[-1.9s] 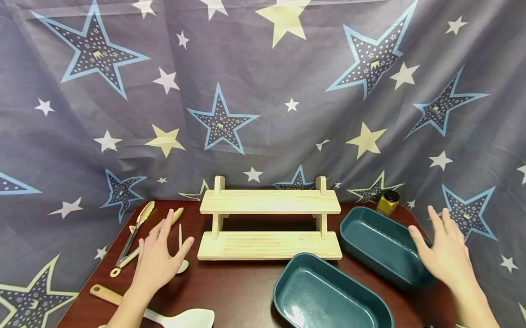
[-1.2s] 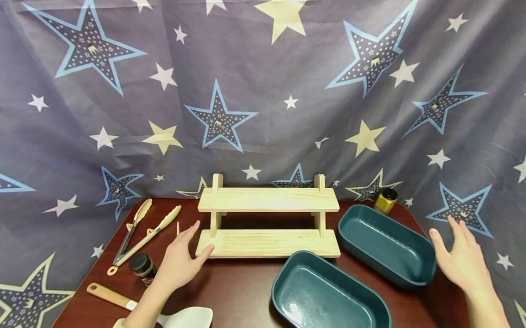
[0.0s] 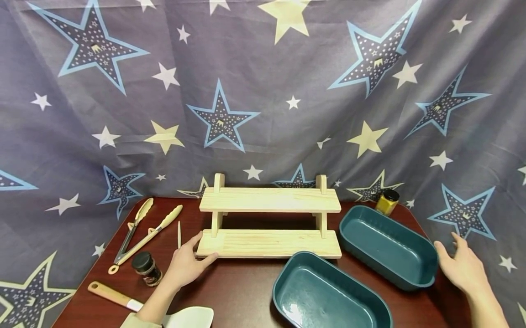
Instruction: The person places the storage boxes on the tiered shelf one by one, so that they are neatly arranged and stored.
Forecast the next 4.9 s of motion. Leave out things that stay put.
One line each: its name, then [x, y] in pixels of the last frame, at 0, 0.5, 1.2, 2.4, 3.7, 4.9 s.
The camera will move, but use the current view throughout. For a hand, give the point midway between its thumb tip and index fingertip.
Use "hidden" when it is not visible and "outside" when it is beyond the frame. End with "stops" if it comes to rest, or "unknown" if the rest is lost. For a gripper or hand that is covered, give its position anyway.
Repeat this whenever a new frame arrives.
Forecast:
teal plastic storage box: [388, 247] [388, 247] [388, 247] [397, 235] [394, 208] [355, 194]
right hand: [442, 235] [427, 236] [425, 245] [444, 240] [440, 205] [394, 180]

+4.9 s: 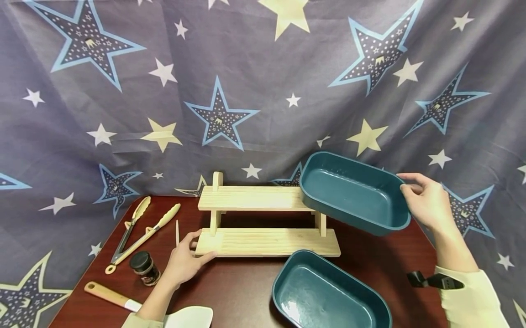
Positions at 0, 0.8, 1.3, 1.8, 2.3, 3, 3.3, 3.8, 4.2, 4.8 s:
teal plastic storage box: [355, 193] [326, 191] [306, 184] [295, 185] [283, 184] [273, 185] stops
right hand: [393, 179] [362, 174] [342, 168] [330, 167] [318, 166] [307, 166] [304, 167] stops

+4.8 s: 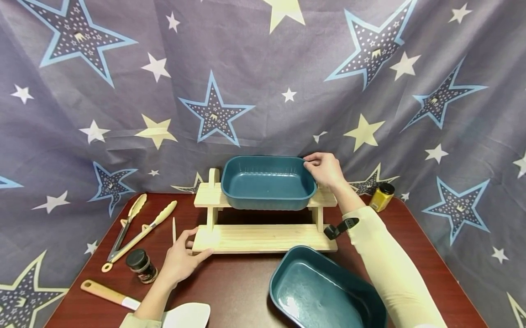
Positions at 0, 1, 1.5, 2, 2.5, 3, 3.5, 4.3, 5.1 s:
right hand: [299, 162] [300, 161] [300, 161] [314, 159] [337, 180] [362, 221] [372, 258] [372, 283] [366, 294]

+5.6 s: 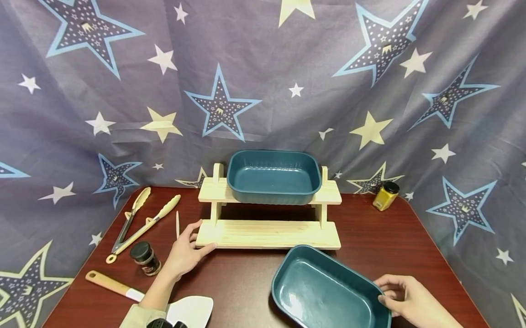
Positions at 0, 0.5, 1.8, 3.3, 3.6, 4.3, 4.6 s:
teal plastic storage box: [330, 293] [330, 292] [305, 253] [276, 242] [273, 240] [269, 237] [269, 236]
right hand: [369, 293] [366, 282] [340, 238] [312, 224] [309, 222] [305, 219] [305, 218]

